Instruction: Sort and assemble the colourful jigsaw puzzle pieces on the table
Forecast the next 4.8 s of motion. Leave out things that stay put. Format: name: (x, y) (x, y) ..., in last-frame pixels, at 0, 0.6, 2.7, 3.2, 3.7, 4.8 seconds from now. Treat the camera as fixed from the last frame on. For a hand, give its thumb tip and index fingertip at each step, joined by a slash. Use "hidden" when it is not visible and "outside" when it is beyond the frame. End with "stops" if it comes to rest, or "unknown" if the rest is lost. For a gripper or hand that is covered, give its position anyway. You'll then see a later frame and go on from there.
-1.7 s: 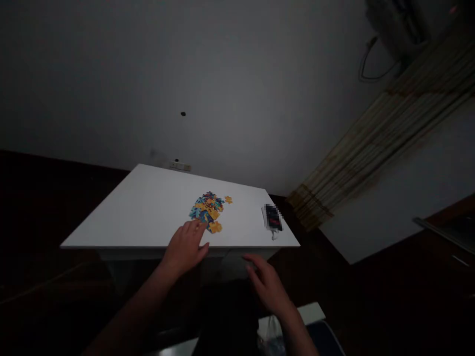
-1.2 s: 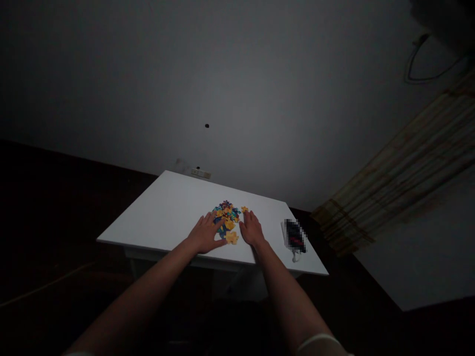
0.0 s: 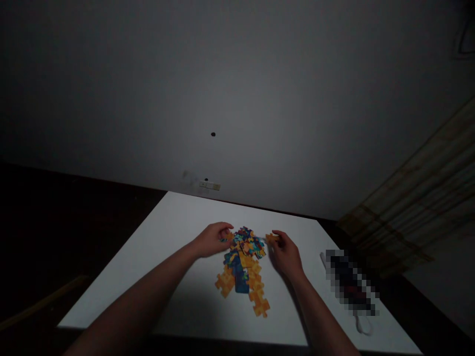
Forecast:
teal puzzle piece with yellow back: (272, 239) (222, 226) stops
blue and magenta puzzle piece: (225, 237) (213, 215) (212, 224) stops
light turquoise puzzle piece with yellow back: hidden (214, 240) (217, 239) (195, 263) (195, 263) (202, 229)
left hand: (232, 242)/(233, 229) (212, 216)/(215, 212) (215, 242)/(215, 246) (213, 236)/(218, 240) (206, 240)/(210, 234) (206, 229)/(211, 228)
right hand: (269, 237)/(270, 232) (228, 229)/(225, 229) (240, 225)/(240, 228) (244, 221)/(244, 226) (238, 223)/(239, 226) (240, 226)/(235, 219)

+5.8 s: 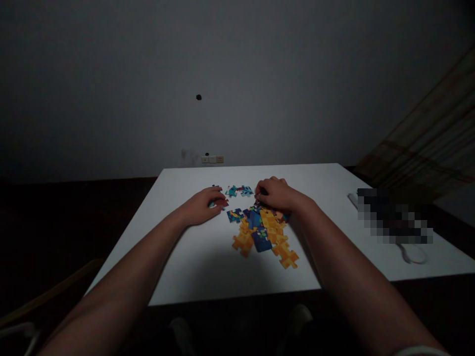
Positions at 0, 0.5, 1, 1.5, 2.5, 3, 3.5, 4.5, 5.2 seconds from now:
pink and purple puzzle piece: hidden hidden hidden hidden (248, 208) (241, 200) (244, 202) hidden hidden
green and yellow puzzle piece: hidden hidden hidden hidden hidden (253, 216) (253, 216) (251, 201) (244, 226)
orange and purple puzzle piece with yellow back: hidden hidden hidden hidden hidden hidden hidden (263, 190) (249, 196)
blue edge puzzle piece: hidden hidden (260, 202) (267, 199) (260, 198) (263, 200) (262, 195) (264, 179) (254, 183)
left hand: (222, 207)/(227, 202) (238, 223)/(244, 209) (227, 213)/(236, 211) (240, 237)/(252, 217) (244, 214)/(251, 206) (242, 197)/(246, 186) (242, 200)/(247, 189) (247, 195)/(249, 201) (243, 194)/(236, 192)
right hand: (258, 197)/(258, 196) (253, 203)/(246, 197) (260, 208)/(256, 207) (262, 187)/(263, 197) (258, 186)/(257, 190) (258, 183)/(258, 192) (259, 182)/(258, 191) (268, 168)/(266, 171) (255, 171)/(252, 177)

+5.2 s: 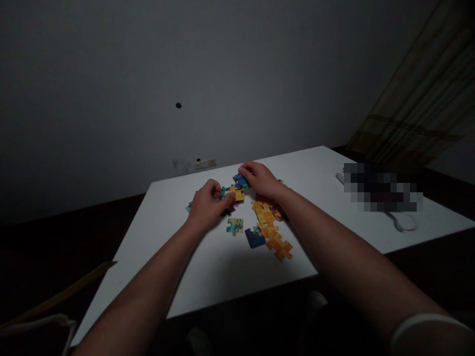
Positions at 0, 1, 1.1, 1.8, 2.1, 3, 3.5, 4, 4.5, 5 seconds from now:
dark blue corner puzzle piece: (255, 236) (255, 236) (255, 236) (256, 242) (250, 242) (245, 245) (233, 250) (221, 256) stops
orange and purple puzzle piece with yellow back: (237, 195) (230, 210) (227, 210) (212, 238) stops
blue edge puzzle piece: (241, 181) (244, 183) (241, 188) (288, 190) (318, 219) hidden hidden hidden (329, 226) (329, 226)
pink and teal puzzle piece: hidden hidden hidden hidden hidden hidden hidden hidden (268, 253) (188, 236)
left hand: (231, 195)/(224, 194) (225, 205)/(234, 207) (220, 208)/(231, 209) (248, 254)/(257, 234) (249, 249)/(253, 242) (247, 247)/(250, 237) (228, 243)/(237, 234) (283, 283)/(286, 264) (270, 260)/(272, 257) (187, 237)/(187, 223)
right hand: (239, 169)/(238, 175) (234, 170)/(240, 178) (230, 172)/(239, 183) (282, 183)/(284, 187) (312, 201)/(310, 202) (306, 207)/(300, 197) (286, 219)/(283, 207) (300, 223)/(287, 212) (273, 233)/(263, 215) (282, 216)/(275, 204)

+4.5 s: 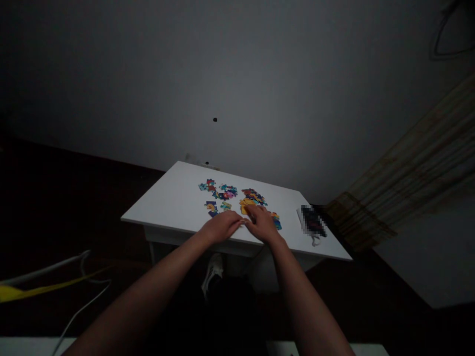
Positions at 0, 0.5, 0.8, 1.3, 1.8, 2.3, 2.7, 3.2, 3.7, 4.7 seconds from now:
pink and teal puzzle piece: (242, 221) (200, 196) (186, 197) (189, 206) (189, 206) (189, 206) (189, 206) (189, 206) (189, 206) hidden
navy and purple puzzle piece: hidden (254, 209) (248, 215) (246, 223) stops
multicoloured puzzle piece with yellow back: hidden (234, 222) (234, 222) (239, 235) (193, 189) (192, 189) (192, 189) (192, 189) (192, 189) (199, 195)
pale green puzzle piece: hidden hidden hidden hidden hidden hidden (243, 203) (245, 206) (256, 199) (228, 206)
left hand: (242, 223)/(242, 226) (200, 197)/(201, 191) (195, 200)/(194, 191) (239, 240)/(243, 240) (194, 189)/(196, 187) (192, 191)/(193, 187) (192, 192)/(194, 187) (191, 192)/(194, 188) (192, 191)/(195, 188) (198, 196)/(201, 195)
right hand: (247, 219)/(245, 208) (256, 211)/(255, 204) (249, 216)/(248, 210) (250, 214)/(245, 211) (252, 214)/(251, 213) (243, 206)/(246, 203) (243, 208)/(245, 206) (249, 208)/(246, 205) (257, 202)/(257, 198) (233, 207)/(233, 202)

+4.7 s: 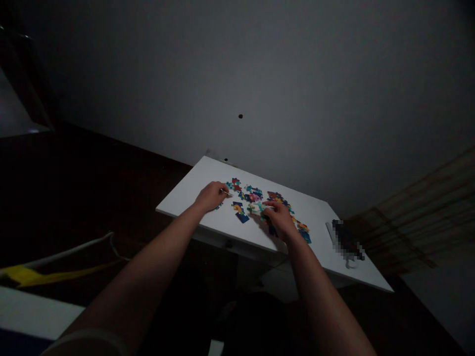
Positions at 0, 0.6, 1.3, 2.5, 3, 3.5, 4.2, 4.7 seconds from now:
pale green puzzle piece: (255, 209) (252, 220) stops
right hand: (261, 210)/(260, 205) (270, 217)/(265, 207) (268, 201)/(265, 196) (282, 219)/(279, 211) (307, 219)/(302, 217) unknown

